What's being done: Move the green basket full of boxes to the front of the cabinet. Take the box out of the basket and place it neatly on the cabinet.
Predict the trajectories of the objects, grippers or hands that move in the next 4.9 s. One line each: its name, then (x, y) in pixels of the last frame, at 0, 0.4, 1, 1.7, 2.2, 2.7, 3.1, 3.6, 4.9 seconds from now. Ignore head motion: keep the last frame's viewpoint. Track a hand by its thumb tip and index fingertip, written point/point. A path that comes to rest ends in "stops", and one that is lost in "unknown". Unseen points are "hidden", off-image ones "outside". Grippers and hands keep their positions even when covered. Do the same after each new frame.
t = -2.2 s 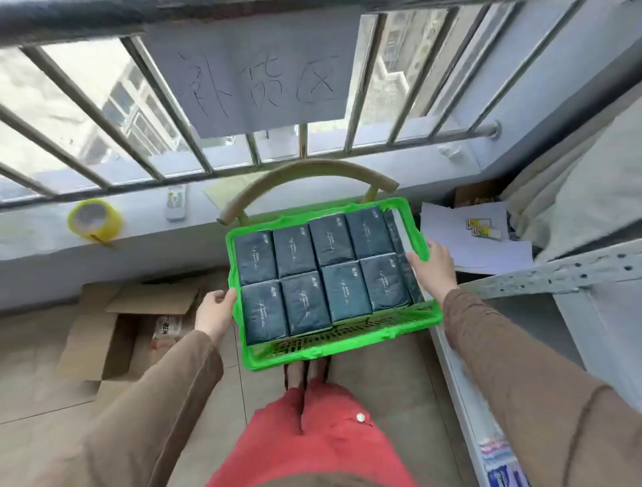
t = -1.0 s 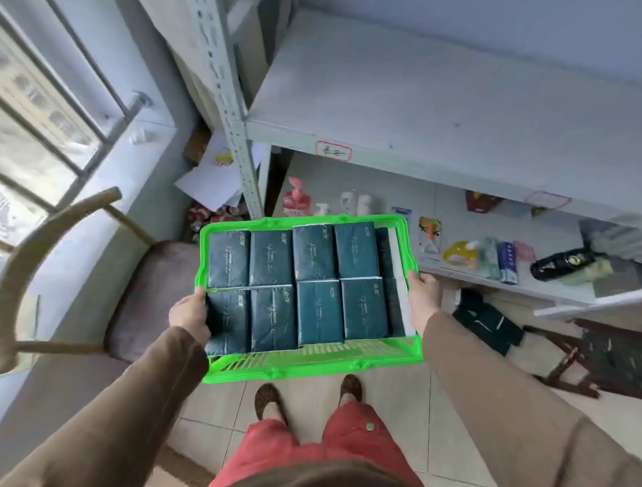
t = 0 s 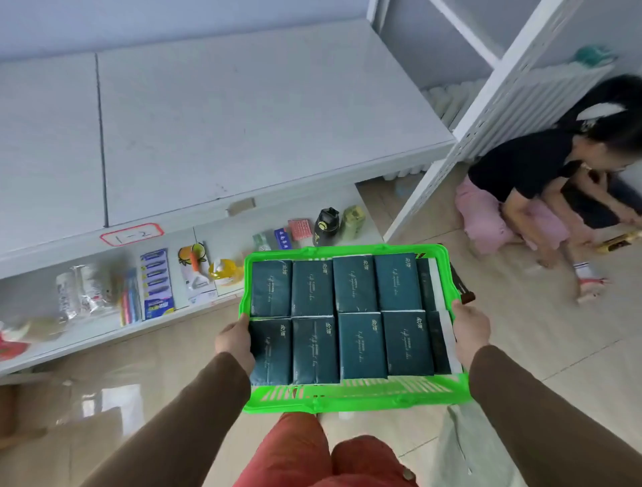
green plastic basket: (353, 327) (421, 285) (451, 259) stops
dark green box: (271, 288) (271, 288) (271, 288) (271, 288) (389, 261) (338, 255) (156, 320) outside outside
dark green box: (312, 287) (312, 287) (312, 287) (312, 287) (416, 240) (397, 226) (220, 239) outside outside
left hand: (250, 312)/(253, 322) (330, 291)/(338, 299) (385, 287)/(390, 286) (404, 265)/(389, 232) (400, 265)/(387, 235) (353, 259)/(331, 243) (143, 341)/(110, 323) outside outside
right hand: (453, 302)/(448, 309) (499, 249)/(495, 264) (500, 225)/(495, 234) (426, 254)/(429, 253) (416, 243)/(413, 258) (395, 243)/(401, 245) (238, 262)/(248, 249) outside/(15, 143) outside

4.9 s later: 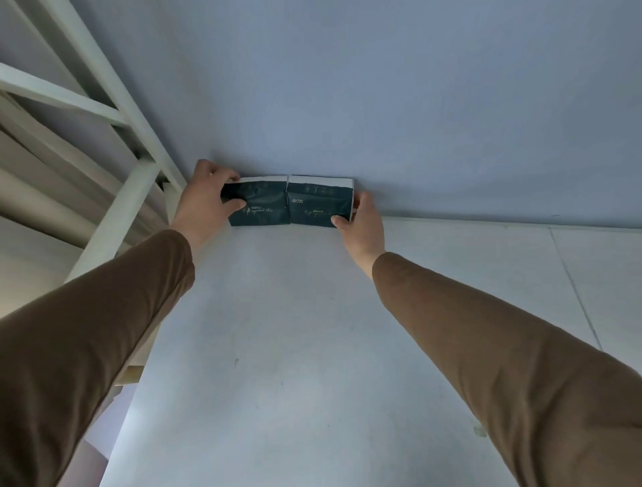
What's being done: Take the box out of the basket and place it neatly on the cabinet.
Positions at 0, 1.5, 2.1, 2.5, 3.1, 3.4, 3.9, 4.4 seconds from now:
left hand: (243, 202)/(238, 183) outside outside outside outside outside outside outside
right hand: (336, 217)/(349, 204) outside outside outside outside outside outside outside

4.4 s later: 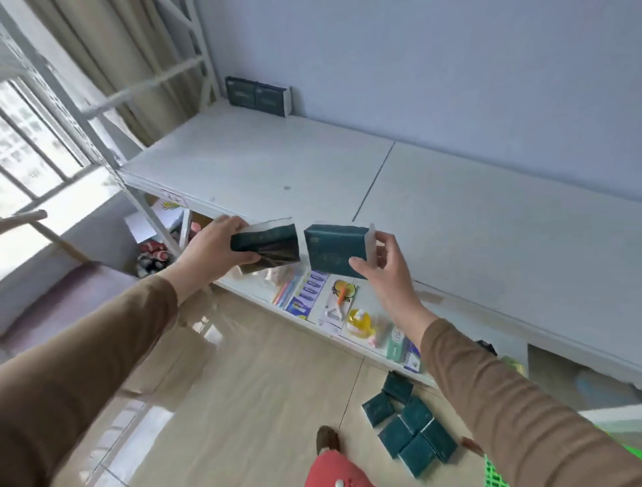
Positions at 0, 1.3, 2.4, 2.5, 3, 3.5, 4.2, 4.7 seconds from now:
dark green box: (265, 246) (231, 99) (233, 93) stops
dark green box: (339, 249) (264, 108) (266, 104) stops
left hand: (257, 257)/(248, 234) (223, 100)/(224, 89) (257, 137)/(260, 123) (267, 152)/(270, 138) (321, 255)/(326, 233) (418, 429)/(423, 393) outside outside/(542, 484)
right hand: (352, 257)/(366, 238) (270, 120)/(275, 117) (298, 152)/(305, 144) (310, 167)/(317, 158) (378, 274)/(387, 258) (506, 481)/(517, 453) outside outside

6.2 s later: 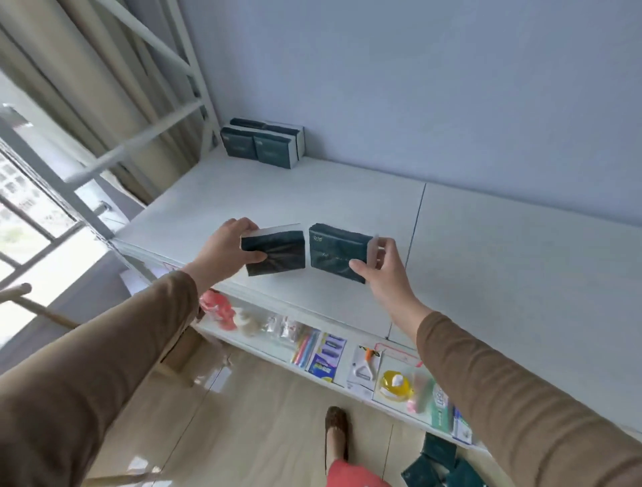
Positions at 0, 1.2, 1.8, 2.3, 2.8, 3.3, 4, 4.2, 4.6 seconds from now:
dark green box: (273, 250) (235, 152) (230, 147) stops
dark green box: (342, 252) (269, 158) stops
left hand: (262, 257)/(257, 237) (226, 151)/(225, 134) (277, 189)/(278, 167) (389, 294)/(388, 267) outside/(546, 483) outside outside outside outside
right hand: (351, 259)/(369, 246) (274, 167)/(286, 162) (329, 203)/(337, 191) (470, 314)/(471, 297) outside outside outside outside outside

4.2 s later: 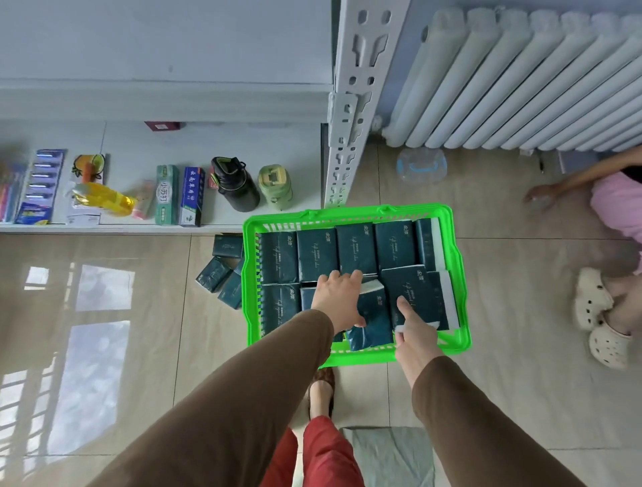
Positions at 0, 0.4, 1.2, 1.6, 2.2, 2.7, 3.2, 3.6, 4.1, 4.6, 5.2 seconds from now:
dark green box: (368, 315) (223, 268) outside outside outside outside outside stops
dark green box: (411, 296) (297, 251) outside outside outside outside stops
dark green box: (311, 299) (311, 299) (311, 299) (311, 299) (311, 299) (311, 299) (311, 299) (311, 299) (311, 299) (311, 299) (318, 314)
left hand: (364, 322)/(355, 282) (206, 284)/(187, 246) outside outside outside outside outside outside (110, 232)/(137, 196) (267, 321)/(279, 282) (284, 330)/(287, 291)
right hand: (394, 296)/(402, 310) (290, 271)/(315, 276) outside outside outside outside outside outside (208, 241)/(220, 224) (321, 333)/(343, 324) (318, 328)/(341, 324)

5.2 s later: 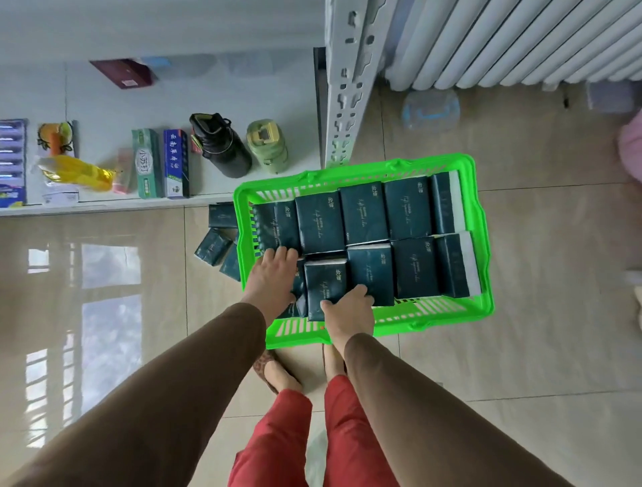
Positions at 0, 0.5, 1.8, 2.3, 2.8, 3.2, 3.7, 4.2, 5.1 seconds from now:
dark green box: (289, 291) (288, 296) outside outside outside outside outside outside hidden
dark green box: (326, 287) (328, 287) outside outside outside outside outside outside hidden
left hand: (290, 305)/(290, 264) (296, 299)/(293, 262) outside outside outside outside outside outside (232, 294)/(234, 252)
right hand: (327, 302)/(352, 296) (321, 301)/(346, 300) outside outside outside outside outside outside (325, 303)/(339, 283)

